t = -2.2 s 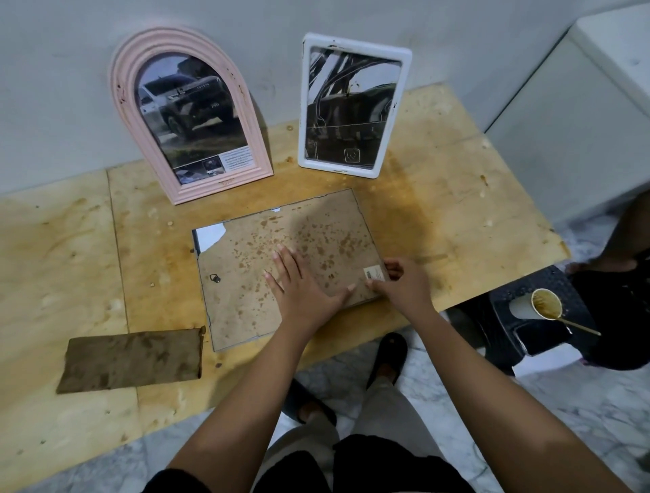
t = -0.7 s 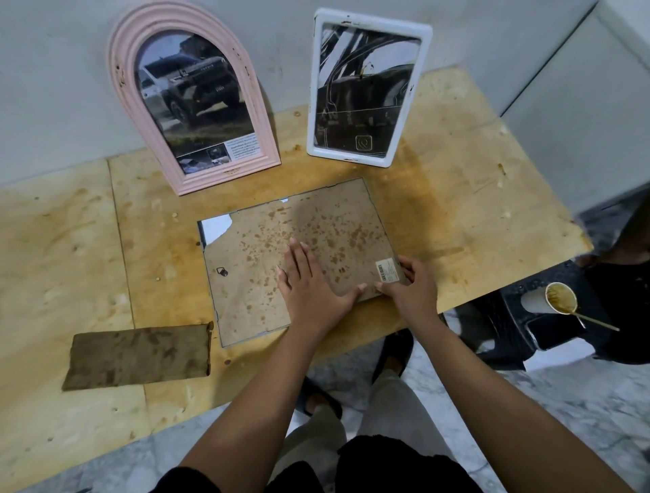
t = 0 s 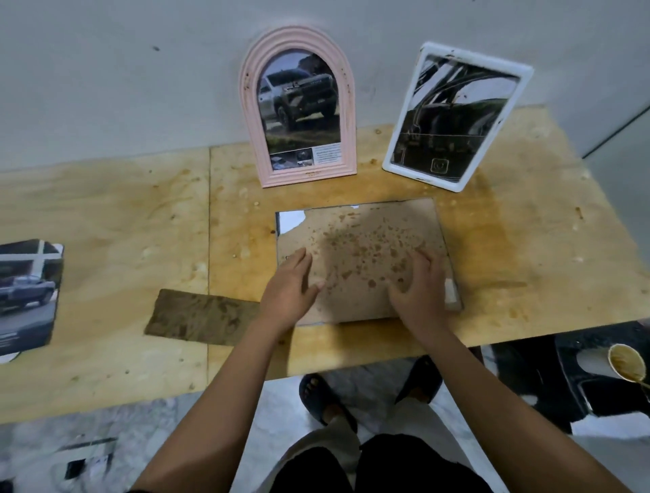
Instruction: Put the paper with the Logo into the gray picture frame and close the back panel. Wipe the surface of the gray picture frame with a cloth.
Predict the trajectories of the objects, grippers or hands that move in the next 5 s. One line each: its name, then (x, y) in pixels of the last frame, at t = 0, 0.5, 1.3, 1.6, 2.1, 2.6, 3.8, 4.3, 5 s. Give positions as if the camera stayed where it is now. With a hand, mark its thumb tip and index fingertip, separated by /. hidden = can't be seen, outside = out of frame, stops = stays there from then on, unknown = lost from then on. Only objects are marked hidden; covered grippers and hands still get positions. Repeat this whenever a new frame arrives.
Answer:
gray picture frame: (364, 260) (363, 262) (358, 265) (357, 215) (345, 191) (358, 237) (356, 267) (356, 269) (357, 280)
brown cloth: (203, 317) (203, 317) (203, 317) (203, 317) (203, 317) (203, 317) (212, 315) (210, 300) (306, 181)
left hand: (324, 278)/(310, 244) (330, 295)/(305, 249) (280, 265)/(280, 260) (253, 215)/(248, 197) (219, 200)/(221, 203) (242, 241)/(253, 235) (207, 317)/(171, 333) (196, 295)/(192, 305) (297, 159)/(313, 144)
right hand: (388, 279)/(412, 247) (347, 295)/(365, 255) (435, 259)/(440, 266) (457, 218)/(458, 224) (478, 182)/(461, 188) (467, 232)/(456, 228) (439, 294)/(446, 261) (437, 291)/(444, 262) (337, 202)/(336, 196)

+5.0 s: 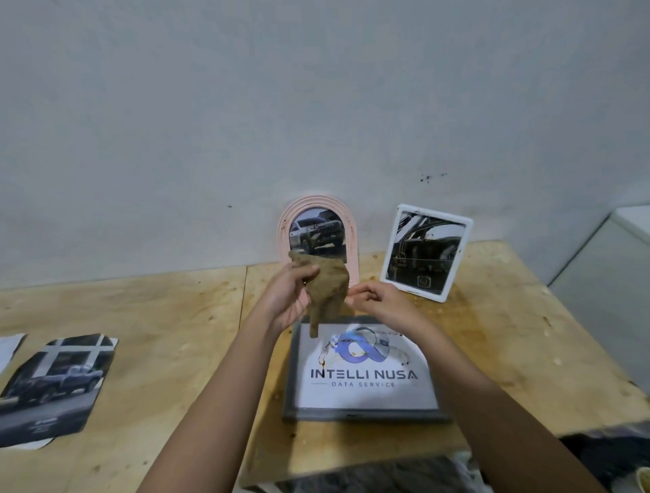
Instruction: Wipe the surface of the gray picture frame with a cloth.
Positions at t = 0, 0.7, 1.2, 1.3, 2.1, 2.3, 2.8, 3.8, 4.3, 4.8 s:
brown cloth: (323, 287) (325, 269) (352, 297) (350, 292) (341, 304) (343, 320) (438, 306) (296, 319) (285, 350) (291, 352)
left hand: (319, 270)/(330, 262) (316, 268)/(316, 245) (339, 293)/(335, 281) (341, 287)/(337, 287) (337, 280)/(327, 283) (319, 285)/(326, 293) (290, 378)/(286, 372) (287, 377)/(283, 365) (290, 378)/(287, 364) (284, 325)/(281, 324)
right hand: (345, 298)/(344, 295) (340, 288)/(346, 284) (356, 273)/(359, 277) (360, 272)/(363, 278) (332, 322)/(333, 281) (348, 322)/(343, 309) (437, 307)/(440, 311) (293, 330)/(289, 316) (289, 352)/(280, 348) (288, 360)/(280, 355)

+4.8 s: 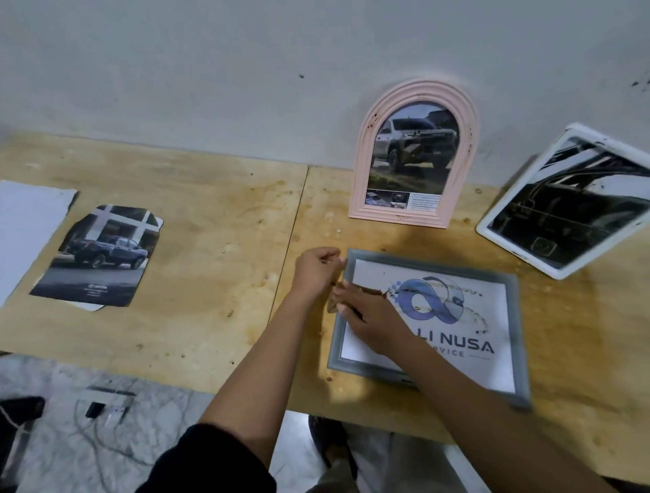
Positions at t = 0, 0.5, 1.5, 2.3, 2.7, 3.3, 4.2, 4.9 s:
gray picture frame: (429, 325) (429, 324) (429, 312) (426, 311) (415, 312) (413, 311) (414, 313) (411, 335)
brown cloth: (347, 297) (352, 341) (375, 355) (468, 364) (440, 363) (491, 373) (504, 349) (513, 343)
left hand: (344, 259)/(341, 255) (353, 267)/(350, 264) (351, 279)/(343, 267) (349, 281)/(338, 265) (343, 313)/(328, 289) (332, 319)/(328, 290) (330, 314)/(329, 288) (349, 360)/(333, 353)
right hand: (341, 302)/(333, 292) (323, 362)/(323, 339) (358, 369)/(352, 356) (454, 379)/(444, 360) (424, 379)/(414, 362) (477, 386)/(466, 367) (511, 345)/(515, 332) (521, 349)/(526, 336)

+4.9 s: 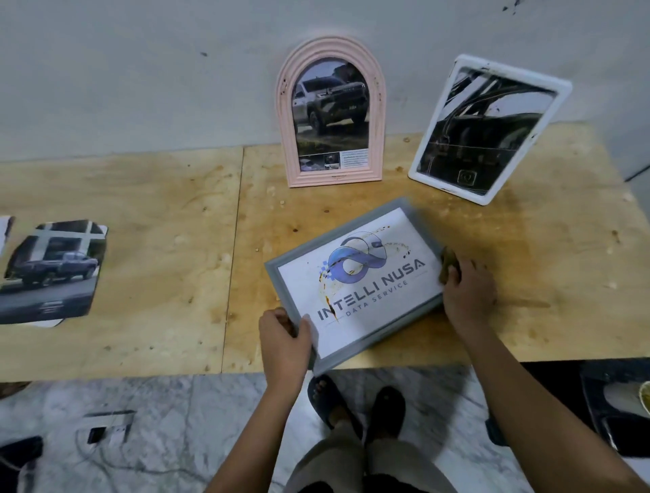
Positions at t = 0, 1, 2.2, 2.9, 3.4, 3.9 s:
gray picture frame: (362, 282) (354, 285) (323, 282) (328, 280) (336, 289) (351, 280)
brown cloth: (449, 266) (389, 313) (353, 339) (285, 336) (391, 254) (409, 273)
left hand: (304, 314)/(289, 312) (279, 263)/(277, 256) (248, 296)/(250, 291) (252, 293)/(250, 282) (263, 299)/(256, 313) (273, 289)/(266, 298)
right hand: (455, 269)/(459, 258) (386, 319)/(398, 303) (346, 349)/(353, 330) (291, 346)/(294, 335) (394, 263)/(394, 254) (411, 282)/(413, 268)

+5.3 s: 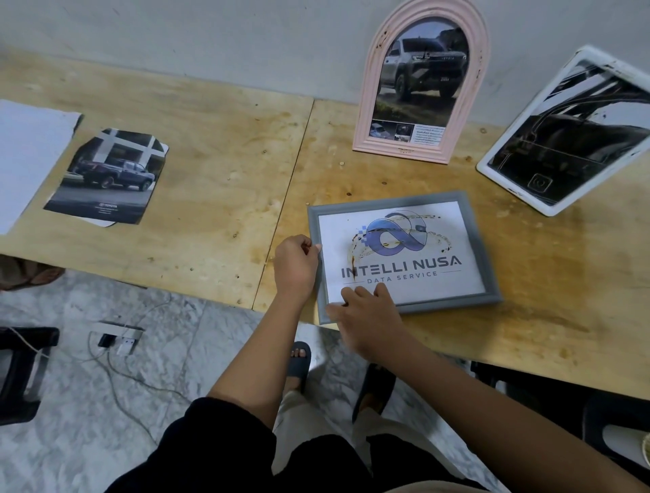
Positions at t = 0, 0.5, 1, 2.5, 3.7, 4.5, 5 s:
brown cloth: hidden (385, 290) hidden (434, 256) (413, 216) (337, 233) (408, 264)
left hand: (318, 244)/(313, 253) (319, 245)/(312, 256) (318, 247)/(312, 254) (314, 246)/(309, 236) (315, 246)/(307, 223) stops
right hand: (351, 329)/(345, 326) (389, 284)/(371, 282) (349, 320)/(323, 296) (445, 238)/(438, 222) (404, 222)/(429, 205) (347, 250)/(334, 226) (421, 266)/(403, 245)

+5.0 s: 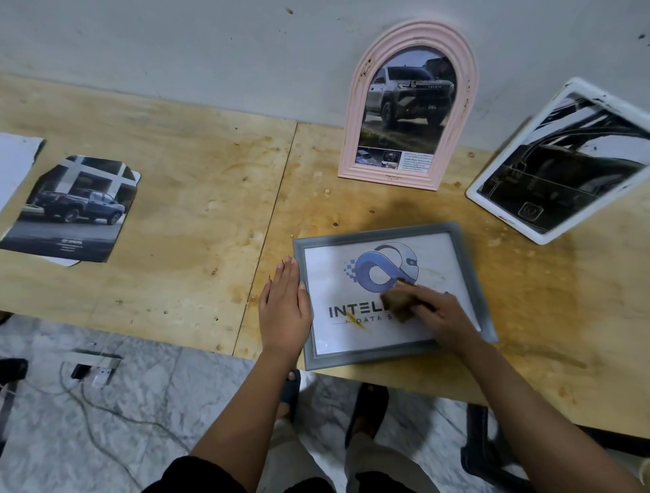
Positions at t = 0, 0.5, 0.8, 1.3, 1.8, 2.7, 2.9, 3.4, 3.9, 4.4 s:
brown cloth: (400, 302) (387, 294) (382, 286) (360, 298) (353, 304) (384, 285) (341, 315) (330, 288) (351, 264) (394, 258)
right hand: (413, 304)/(395, 282) (404, 274)/(388, 265) (411, 253)/(377, 262) (362, 302)/(355, 281) (330, 312)/(341, 289) (380, 296)/(372, 270) (337, 340)/(331, 301) (325, 308)/(326, 277) (345, 279)/(350, 252) (388, 269)/(398, 241)

